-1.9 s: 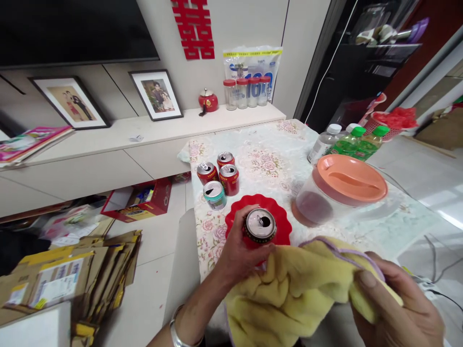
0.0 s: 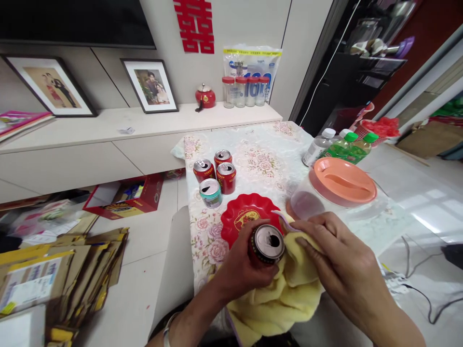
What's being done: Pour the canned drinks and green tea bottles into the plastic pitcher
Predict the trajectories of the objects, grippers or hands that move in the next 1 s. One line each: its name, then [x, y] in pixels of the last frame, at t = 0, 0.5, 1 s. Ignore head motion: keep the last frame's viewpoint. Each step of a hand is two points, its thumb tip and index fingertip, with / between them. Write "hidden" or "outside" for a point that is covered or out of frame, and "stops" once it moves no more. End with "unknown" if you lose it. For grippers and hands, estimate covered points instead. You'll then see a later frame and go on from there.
left hand: [275, 268]/[270, 223] [279, 261]/[263, 219] [291, 275]/[273, 223]
right hand: [304, 241]/[290, 230] [287, 241]/[279, 232] [295, 231]/[284, 228]

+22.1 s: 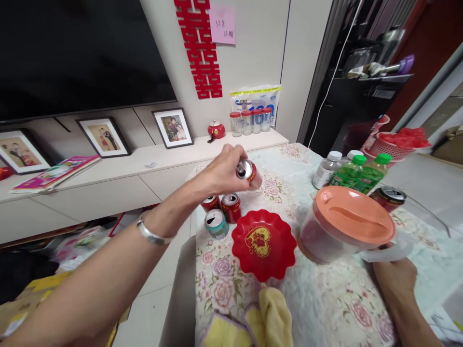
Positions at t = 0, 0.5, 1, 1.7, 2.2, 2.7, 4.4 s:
red drink can: [249, 174] [262, 232] [260, 235] [263, 237] [267, 237] stops
clear plastic pitcher with orange lid: [341, 227] [341, 227] [341, 227] [347, 239] [335, 263] [316, 255] hidden
left hand: [247, 186]/[247, 166] [261, 235]/[260, 225] [264, 247]/[255, 218] [269, 249]/[255, 224] [271, 248]/[256, 223] [272, 248]/[257, 222] [278, 246]/[256, 223]

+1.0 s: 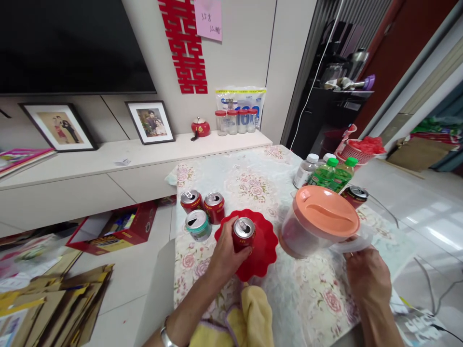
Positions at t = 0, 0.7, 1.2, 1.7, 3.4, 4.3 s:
red drink can: [243, 235] [247, 237] [250, 237] stops
clear plastic pitcher with orange lid: [317, 224] [321, 234] [311, 257] [295, 251] hidden [271, 246]
left hand: [247, 247]/[239, 218] [252, 249]/[239, 224] [254, 248]/[239, 223] [255, 247]/[240, 223] [260, 245]/[239, 223] [259, 244]/[238, 223]
right hand: [363, 244]/[349, 242] [367, 244]/[381, 267] [367, 257]/[379, 259] [343, 242]/[356, 252] unknown

